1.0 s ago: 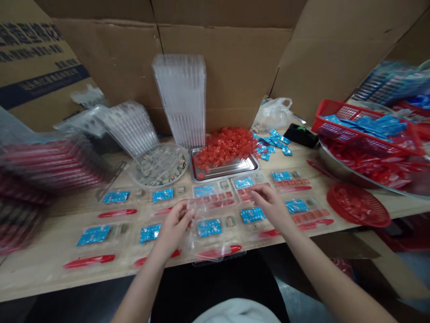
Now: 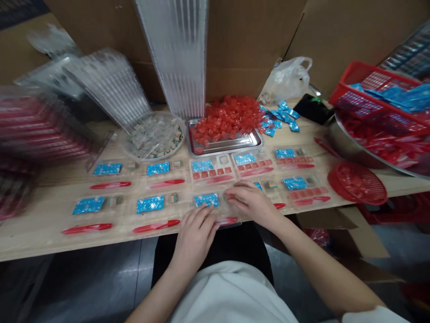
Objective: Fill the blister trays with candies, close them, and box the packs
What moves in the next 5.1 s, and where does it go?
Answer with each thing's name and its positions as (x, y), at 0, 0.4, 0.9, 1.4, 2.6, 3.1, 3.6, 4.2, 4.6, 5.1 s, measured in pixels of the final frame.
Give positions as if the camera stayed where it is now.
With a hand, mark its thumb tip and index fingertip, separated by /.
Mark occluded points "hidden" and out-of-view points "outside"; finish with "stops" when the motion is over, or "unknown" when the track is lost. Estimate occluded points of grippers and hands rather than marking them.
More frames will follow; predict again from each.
red square candy: hidden hidden (214, 138) (216, 191) (219, 195) stops
red square candy: hidden hidden hidden hidden hidden (225, 139) (213, 197) hidden hidden hidden
red square candy: hidden hidden hidden hidden hidden hidden hidden (207, 176) (208, 198) (209, 195)
right hand: (231, 201)/(225, 197) (232, 199)/(226, 192) (215, 139)/(213, 136) (223, 198)/(218, 201) (213, 136)/(213, 133) (225, 145)/(221, 142) (216, 194)/(216, 196) (211, 176)/(211, 173) (209, 199)/(209, 197) (212, 196)/(212, 193)

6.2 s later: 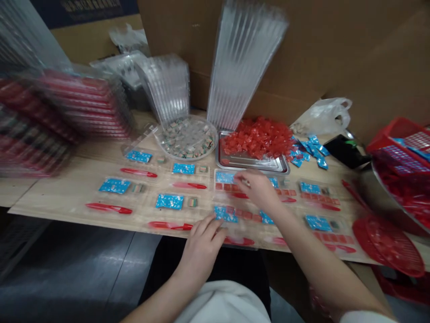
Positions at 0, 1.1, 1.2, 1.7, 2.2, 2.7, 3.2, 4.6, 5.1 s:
clear plastic blister insert: (235, 216) (235, 216) (235, 216) (235, 216) (235, 216) (235, 216) (235, 216) (270, 224) (271, 225)
red square candy: (237, 179) (233, 203) (233, 206) (237, 214) (242, 215) (248, 209) (223, 207) (270, 229) (270, 229)
left hand: (220, 237)/(227, 232) (226, 214)/(231, 213) (228, 218)/(233, 216) (231, 221)/(238, 218) (249, 215)/(249, 218) (223, 235)/(227, 229) (217, 233)/(220, 234) (270, 208)/(267, 203) (272, 253)/(286, 246)
right hand: (232, 181)/(230, 181) (244, 212)/(240, 203) (242, 213)/(239, 205) (246, 220)/(242, 204) (265, 229)/(272, 203) (254, 216)/(253, 204) (225, 207)/(221, 205) (317, 237)/(311, 228) (314, 246)/(309, 233)

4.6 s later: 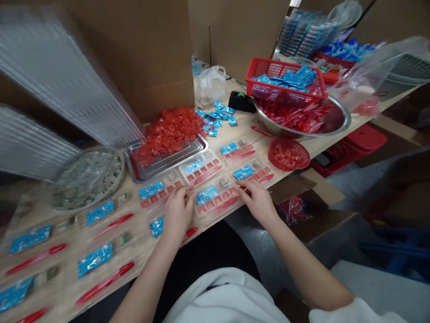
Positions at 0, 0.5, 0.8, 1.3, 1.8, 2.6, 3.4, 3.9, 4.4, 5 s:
clear plastic blister insert: hidden hidden hidden (82, 168) (90, 174) hidden hidden hidden hidden hidden
left hand: (194, 192)/(194, 188) (208, 229)/(216, 215) (162, 231)/(162, 217) (141, 237)/(148, 224) (88, 221)/(94, 213) (137, 201)/(137, 189) (166, 122)/(154, 116) (155, 116)/(158, 118) (174, 125)/(175, 114) (172, 124)/(179, 122)
right hand: (239, 188)/(235, 183) (233, 199)/(225, 192) (179, 213)/(171, 212) (101, 176)/(81, 173) (106, 170)/(99, 168) (204, 131)/(205, 123) (192, 109)/(195, 113) (174, 119)/(178, 114) (206, 122)/(203, 120) (202, 119)/(200, 117)

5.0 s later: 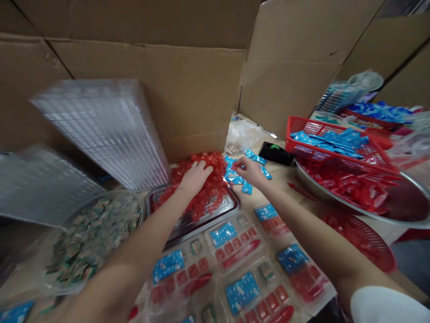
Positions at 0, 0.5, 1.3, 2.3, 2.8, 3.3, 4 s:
left hand: (202, 175)/(209, 173) (198, 198)/(194, 178) (197, 210)/(189, 181) (184, 202)/(189, 193) (179, 218)/(167, 204) (178, 221)/(170, 205) (168, 222)/(171, 201)
right hand: (233, 172)/(231, 169) (231, 184)/(228, 182) (206, 168)/(208, 163) (220, 174)/(221, 174) (209, 186)/(213, 181) unknown

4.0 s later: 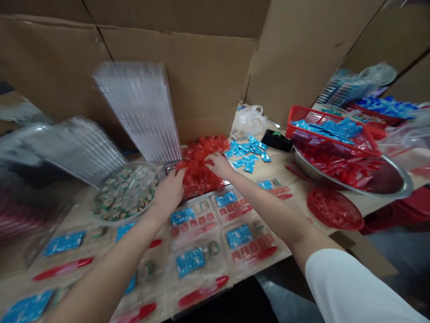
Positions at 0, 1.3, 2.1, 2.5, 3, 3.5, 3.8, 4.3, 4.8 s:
clear plastic blister insert: hidden (200, 275) (191, 270) (192, 266) (188, 267) stops
red square candy: hidden (202, 283) (183, 275) (185, 263) (181, 273) stops
red square candy: hidden hidden hidden hidden (197, 208) (173, 312) (169, 314) (179, 299) (179, 312)
left hand: (183, 185)/(185, 171) (194, 279)/(197, 276) (192, 274)/(196, 275) (192, 271)/(195, 275) (184, 278)/(189, 266) (190, 275)/(192, 277) (192, 291)/(193, 289) (198, 281)/(198, 283) (196, 289)/(194, 287)
right hand: (207, 165)/(203, 163) (221, 251)/(212, 243) (210, 248)/(203, 242) (205, 249)/(207, 250) (205, 202)/(205, 201) (204, 280)/(199, 281) (203, 285)/(200, 276) (208, 282)/(204, 270) (210, 283)/(204, 280)

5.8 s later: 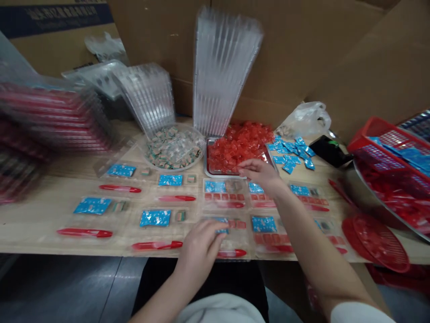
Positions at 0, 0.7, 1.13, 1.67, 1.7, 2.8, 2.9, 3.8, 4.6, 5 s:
red square candy: (240, 170) (233, 219) (234, 223) (226, 218) (225, 219) (230, 223) stops
red square candy: hidden hidden hidden hidden hidden (237, 172) (227, 185) (244, 208) (244, 210) (243, 205)
left hand: (223, 232)/(229, 226) (234, 233)/(232, 224) (234, 232)/(233, 232) (212, 248)/(219, 243) (213, 248)/(220, 242) (212, 219)/(217, 210) (219, 201)/(219, 190) (244, 215)/(242, 207) (244, 213)/(241, 206) (249, 207)/(241, 197)
right hand: (237, 174)/(235, 169) (239, 234)/(235, 216) (241, 237)/(238, 223) (235, 223)/(226, 218) (233, 223)/(225, 219) (235, 175)/(237, 176) (232, 186)/(234, 187) (247, 223)/(243, 224) (248, 220)/(247, 228) (280, 231)/(279, 243)

